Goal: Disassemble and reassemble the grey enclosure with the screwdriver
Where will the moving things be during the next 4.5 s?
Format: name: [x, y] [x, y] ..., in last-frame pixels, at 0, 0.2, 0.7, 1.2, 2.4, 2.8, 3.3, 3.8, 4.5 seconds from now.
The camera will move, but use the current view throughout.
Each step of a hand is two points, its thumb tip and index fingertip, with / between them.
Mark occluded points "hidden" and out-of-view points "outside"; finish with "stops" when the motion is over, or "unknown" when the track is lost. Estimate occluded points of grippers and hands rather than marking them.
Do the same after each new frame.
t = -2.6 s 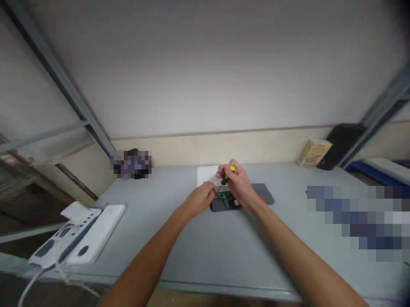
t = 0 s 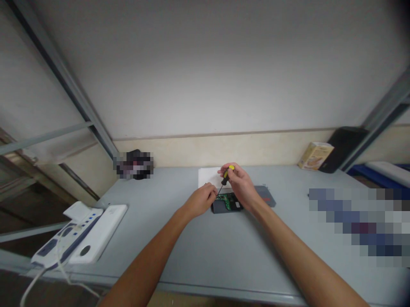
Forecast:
black and yellow screwdriver: [226, 177] [229, 179] [225, 177] [248, 167] [238, 188] [234, 191] [228, 192] [245, 170] [232, 173]
grey enclosure cover: [266, 195] [266, 195] [266, 195] [266, 195] [240, 199] [237, 202] [230, 202] [237, 202] [239, 205]
left hand: [215, 193]/[218, 198] [214, 193]/[218, 197] [214, 193]/[218, 197] [214, 193]/[221, 197] [225, 215]/[223, 191] [226, 217]/[225, 190] [230, 221]/[227, 191] [232, 217]/[229, 195] [234, 220]/[229, 200]
right hand: [228, 168]/[226, 168] [229, 167]/[229, 168] [220, 174]/[224, 169] [251, 156]/[249, 152] [243, 206]/[229, 191] [243, 210]/[227, 192] [231, 213]/[220, 195] [239, 171]/[235, 167] [237, 169]/[234, 168]

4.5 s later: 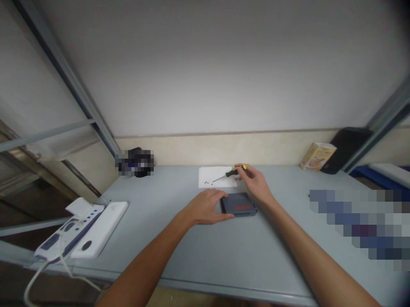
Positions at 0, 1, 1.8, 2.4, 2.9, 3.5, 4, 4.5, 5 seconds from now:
black and yellow screwdriver: [232, 172] [241, 168] stops
grey enclosure cover: [239, 205] [231, 195] stops
left hand: [234, 219]/[229, 199] [215, 181]/[220, 192] [218, 184]/[219, 189] [213, 180]/[212, 187] [218, 183]/[219, 186] [218, 183]/[220, 185] [218, 184]/[219, 189] stops
right hand: [237, 168]/[235, 167] [252, 160]/[243, 163] stops

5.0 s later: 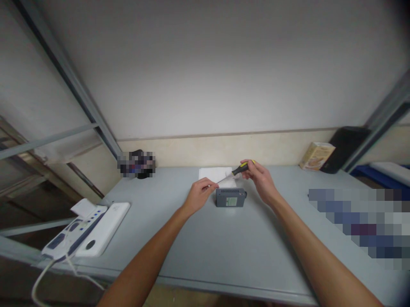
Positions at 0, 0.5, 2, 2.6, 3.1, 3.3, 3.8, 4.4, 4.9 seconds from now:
black and yellow screwdriver: [238, 171] [243, 167] [255, 169] [256, 168] [255, 169] [253, 168] [258, 168] [236, 169] [230, 174]
left hand: [217, 185]/[219, 189] [219, 186]/[221, 181] [227, 198]/[231, 192] [227, 199]/[232, 191] [227, 199]/[235, 192] [229, 202]/[241, 195] [228, 202]/[242, 194] [233, 201]/[241, 190] [201, 177]/[205, 176]
right hand: [248, 162]/[241, 164] [255, 158]/[246, 160] [264, 158]/[250, 153] [267, 154]/[258, 156] [267, 153]/[256, 155] [260, 155]/[253, 153] [266, 154]/[263, 157] [246, 162]/[243, 165] [237, 167]/[235, 170]

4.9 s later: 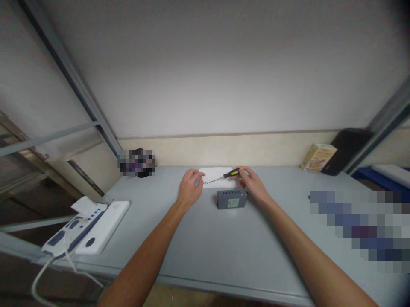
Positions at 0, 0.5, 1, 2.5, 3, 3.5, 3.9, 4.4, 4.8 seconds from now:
black and yellow screwdriver: [230, 174] [231, 173] [232, 172] [242, 166] [245, 170] [239, 172] [234, 173] [237, 171] [242, 170]
left hand: [201, 177]/[205, 176] [208, 184]/[208, 181] [209, 184]/[209, 183] [207, 175]/[213, 176] [220, 194]/[223, 191] [223, 196]/[225, 191] stops
right hand: [238, 167]/[236, 170] [240, 166]/[236, 169] [241, 166]/[238, 168] [254, 159]/[248, 159] [254, 160]/[247, 160] [248, 165]/[240, 157] [243, 168]/[234, 157] [242, 167]/[239, 154] [247, 164]/[246, 157]

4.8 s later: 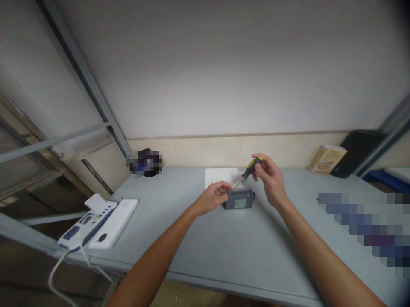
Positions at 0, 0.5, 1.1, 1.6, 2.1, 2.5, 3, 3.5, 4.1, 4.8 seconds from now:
black and yellow screwdriver: [249, 171] [255, 168] [257, 169] [258, 170] [258, 169] [242, 171] [235, 177] [236, 175] stops
grey enclosure cover: [239, 196] [245, 195] [243, 203] [245, 208] [244, 203] [241, 200] stops
left hand: [230, 198]/[233, 192] [234, 196]/[234, 198] [231, 193]/[231, 193] [240, 217]/[239, 195] [235, 199]/[234, 201] [229, 188]/[228, 201] [207, 181]/[210, 182] [213, 183]/[213, 181] stops
right hand: [255, 164]/[253, 157] [262, 162]/[262, 162] [264, 164]/[263, 165] [265, 164]/[265, 165] [265, 164]/[264, 166] [248, 169]/[249, 168] [240, 176]/[241, 173] [242, 174]/[242, 171] stops

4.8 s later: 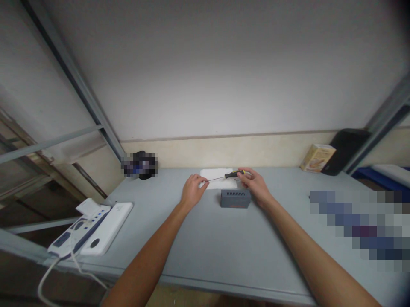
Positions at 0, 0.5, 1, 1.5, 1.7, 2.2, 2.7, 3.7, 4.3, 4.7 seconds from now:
black and yellow screwdriver: [231, 175] [230, 174] [237, 169] [245, 168] [248, 168] [245, 169] [238, 169] [236, 172] [239, 169] [227, 177]
grey enclosure cover: [235, 199] [235, 199] [235, 199] [235, 199] [235, 199] [235, 198] [235, 199] [234, 199] [227, 201] [228, 201]
left hand: [208, 183]/[208, 183] [208, 183]/[209, 183] [214, 183]/[216, 183] [222, 187]/[226, 186] [222, 188]/[226, 190] [222, 190]/[226, 192] [226, 190]/[226, 192] [224, 191]/[225, 192] [215, 189]/[217, 193] [198, 180]/[202, 183]
right hand: [237, 173]/[237, 171] [236, 172]/[237, 168] [243, 166]/[243, 162] [252, 160]/[251, 156] [255, 159]/[254, 155] [251, 162]/[250, 157] [247, 164]/[242, 152] [239, 170]/[237, 156] [244, 165]/[246, 164] [230, 176]/[233, 173]

